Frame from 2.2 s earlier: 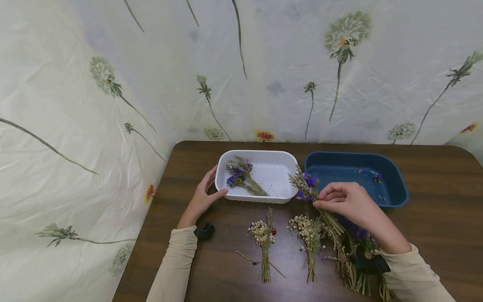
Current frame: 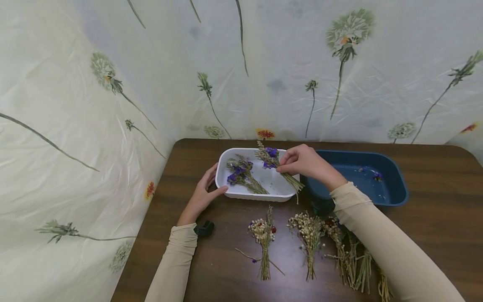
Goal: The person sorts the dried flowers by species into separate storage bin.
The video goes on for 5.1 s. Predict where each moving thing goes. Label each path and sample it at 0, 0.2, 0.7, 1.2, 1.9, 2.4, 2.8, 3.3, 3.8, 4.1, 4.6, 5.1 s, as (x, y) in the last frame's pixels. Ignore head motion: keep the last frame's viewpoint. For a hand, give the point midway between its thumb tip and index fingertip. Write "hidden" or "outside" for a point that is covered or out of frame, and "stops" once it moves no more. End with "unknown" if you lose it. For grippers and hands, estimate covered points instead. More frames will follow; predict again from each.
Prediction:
purple dried flower bunch with grassy spikes: (278, 166) (275, 165) (265, 166) (261, 166) (258, 170) stops
right hand: (286, 168) (283, 167) (275, 168) (271, 169) (270, 172) (268, 174) (268, 174) (269, 173) (267, 166) (269, 159) (279, 150) (292, 153)

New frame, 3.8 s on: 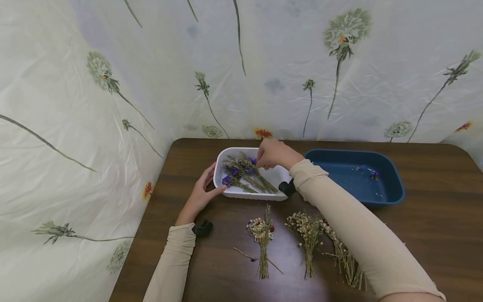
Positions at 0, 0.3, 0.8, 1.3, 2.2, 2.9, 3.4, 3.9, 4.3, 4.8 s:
right hand: (265, 165) (267, 158) (277, 149) (290, 152) (320, 177) (339, 204) (346, 223) (354, 232) (355, 241) (355, 245)

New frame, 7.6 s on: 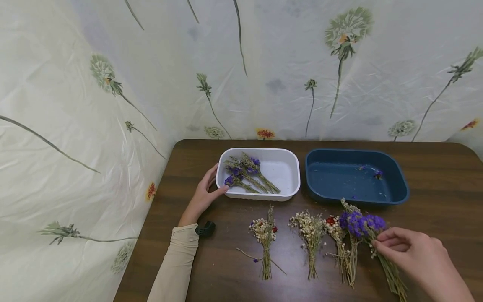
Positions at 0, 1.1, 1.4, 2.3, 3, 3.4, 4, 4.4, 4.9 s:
purple dried flower bunch with green stems: (374, 242) (347, 217) (339, 209) (318, 191) (298, 177) (291, 172) (278, 166) (273, 167) (271, 169)
right hand: (377, 237) (351, 216) (343, 208) (322, 190) (305, 177) (297, 173) (285, 168) (280, 167) (279, 169)

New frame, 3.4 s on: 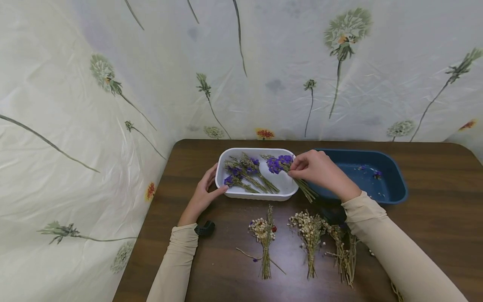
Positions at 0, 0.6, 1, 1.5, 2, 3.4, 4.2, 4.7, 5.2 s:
purple dried flower bunch with green stems: (291, 172) (278, 166) (273, 166) (270, 169) stops
right hand: (297, 173) (284, 168) (280, 167) (278, 169) (278, 170) (278, 171) (283, 164) (296, 166) (312, 174)

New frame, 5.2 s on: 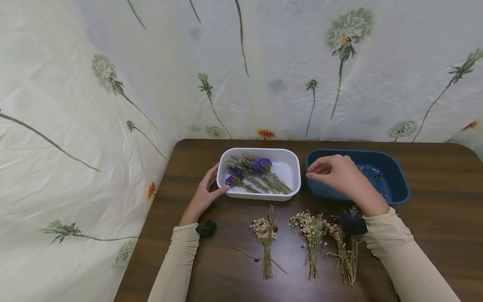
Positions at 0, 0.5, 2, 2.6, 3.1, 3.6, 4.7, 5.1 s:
purple dried flower bunch with tan stems: (355, 239) (355, 239) (355, 239) (354, 239) (354, 238) (353, 237) (347, 239) (343, 242)
right hand: (314, 174) (329, 189) (361, 239) (358, 242) (359, 239) (359, 238) (355, 242) (352, 244)

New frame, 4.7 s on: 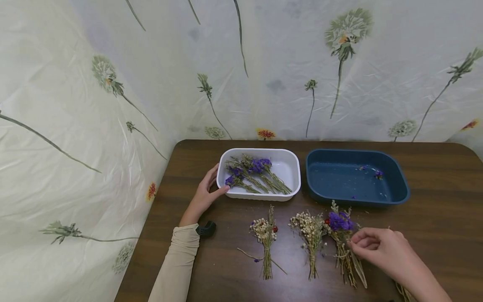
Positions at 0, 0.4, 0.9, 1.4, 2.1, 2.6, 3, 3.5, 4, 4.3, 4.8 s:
purple dried flower bunch with tan stems: (346, 239) (343, 242) (342, 244) (344, 238) (339, 224) (330, 210) (320, 201) (308, 187) (299, 178) (293, 171) (283, 164)
right hand: (354, 242) (352, 243) (351, 244) (351, 239) (346, 223) (338, 212) (328, 202) (316, 191) (307, 180) (302, 173) (292, 166)

